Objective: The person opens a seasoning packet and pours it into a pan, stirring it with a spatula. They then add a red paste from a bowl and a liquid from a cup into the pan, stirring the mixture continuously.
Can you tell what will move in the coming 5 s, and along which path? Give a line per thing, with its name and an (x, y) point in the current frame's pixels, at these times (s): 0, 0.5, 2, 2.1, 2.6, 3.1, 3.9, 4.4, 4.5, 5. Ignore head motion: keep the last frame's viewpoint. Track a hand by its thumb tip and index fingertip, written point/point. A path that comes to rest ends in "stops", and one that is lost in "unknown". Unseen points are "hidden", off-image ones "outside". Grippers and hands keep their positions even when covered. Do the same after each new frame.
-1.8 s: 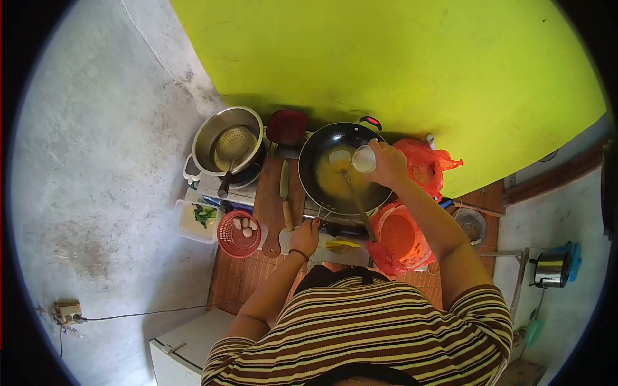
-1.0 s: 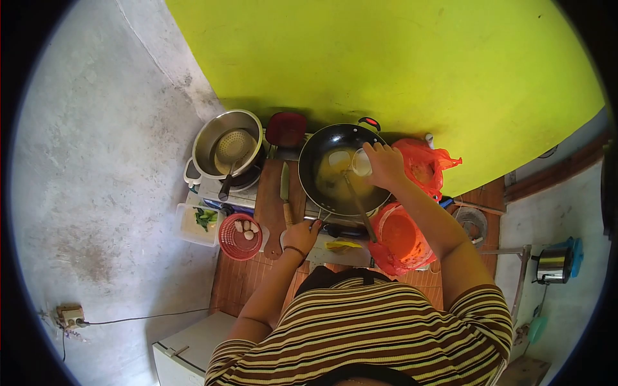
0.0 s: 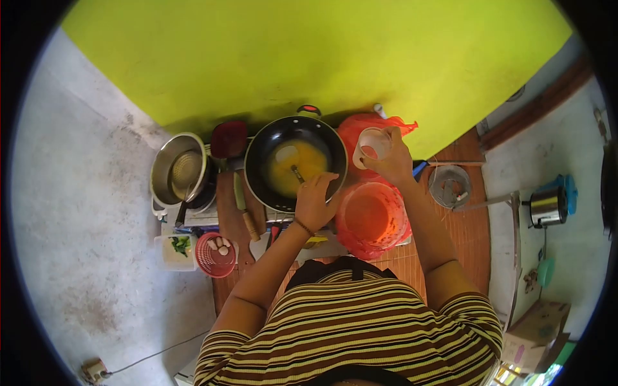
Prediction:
clear plastic cup: (373, 148) (424, 165) (401, 175) stops
metal spatula with dark handle: (298, 176) (298, 176) (305, 184) (304, 185) (296, 187) (311, 176) (320, 189) (328, 178) (325, 188) (319, 175)
left hand: (340, 193)/(337, 176) (395, 185)/(396, 163) (312, 208)/(312, 188) (295, 219)/(292, 200) (284, 243)/(268, 224) (281, 245)/(274, 228) stops
right hand: (366, 158)/(386, 132) (414, 172)/(432, 153) (330, 216)/(336, 209) (320, 220)/(325, 211) (315, 205)/(310, 197) (322, 198)/(319, 189) (335, 214)/(332, 200) (340, 213)/(340, 199) (337, 216)/(336, 204) (332, 206)/(332, 191)

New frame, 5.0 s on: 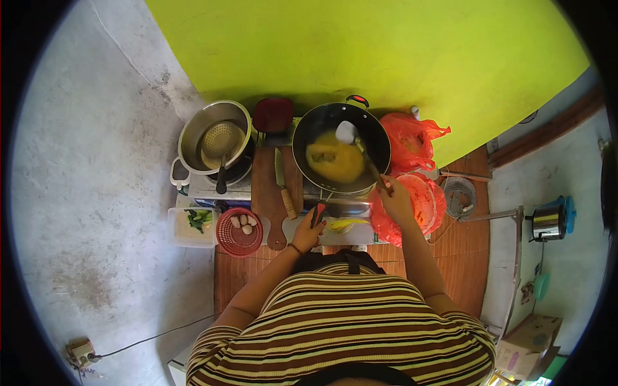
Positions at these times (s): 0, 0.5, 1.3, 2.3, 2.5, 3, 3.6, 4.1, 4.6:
metal spatula with dark handle: (367, 160) (346, 165) (358, 184) (348, 176) (345, 163) (348, 169) (364, 195) (351, 165) (357, 164)
left hand: (324, 223)/(320, 205) (325, 224)/(319, 206) (321, 220)/(319, 209) (320, 219)/(321, 218) stops
right hand: (382, 188)/(382, 174) (364, 182)/(360, 175) (377, 206)/(372, 197) (366, 215)/(362, 194) (361, 199)/(358, 182) (366, 209)/(362, 191) (387, 237)/(383, 220) (368, 202)/(366, 186) (372, 203)/(369, 187)

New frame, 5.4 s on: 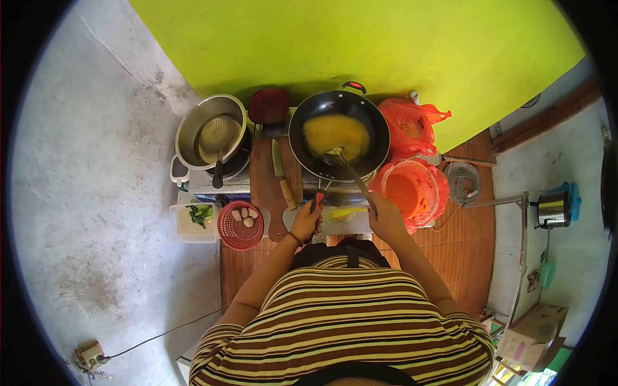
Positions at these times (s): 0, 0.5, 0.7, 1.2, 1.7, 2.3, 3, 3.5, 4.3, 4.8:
metal spatula with dark handle: (353, 175) (361, 144) (364, 152) (359, 158) (365, 174) (372, 156) (352, 175) (363, 162) (348, 178) (360, 178)
right hand: (372, 211)/(370, 194) (370, 176)/(371, 163) (372, 176)/(372, 168) (374, 178)/(371, 170) (381, 189)/(377, 182) (386, 187)/(387, 175) (376, 192)/(369, 185) (381, 198)/(380, 181) (365, 216)/(362, 196) (383, 217)/(379, 200)

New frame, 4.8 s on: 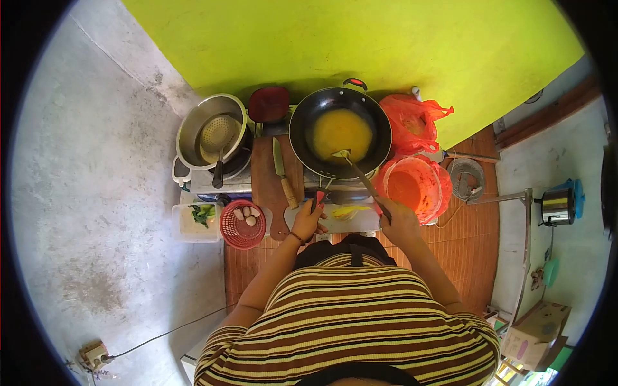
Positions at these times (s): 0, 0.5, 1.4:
metal spatula with dark handle: (361, 177) (360, 157) (346, 158)
right hand: (385, 216)/(380, 199) (382, 200)/(381, 182) (367, 179)/(363, 171)

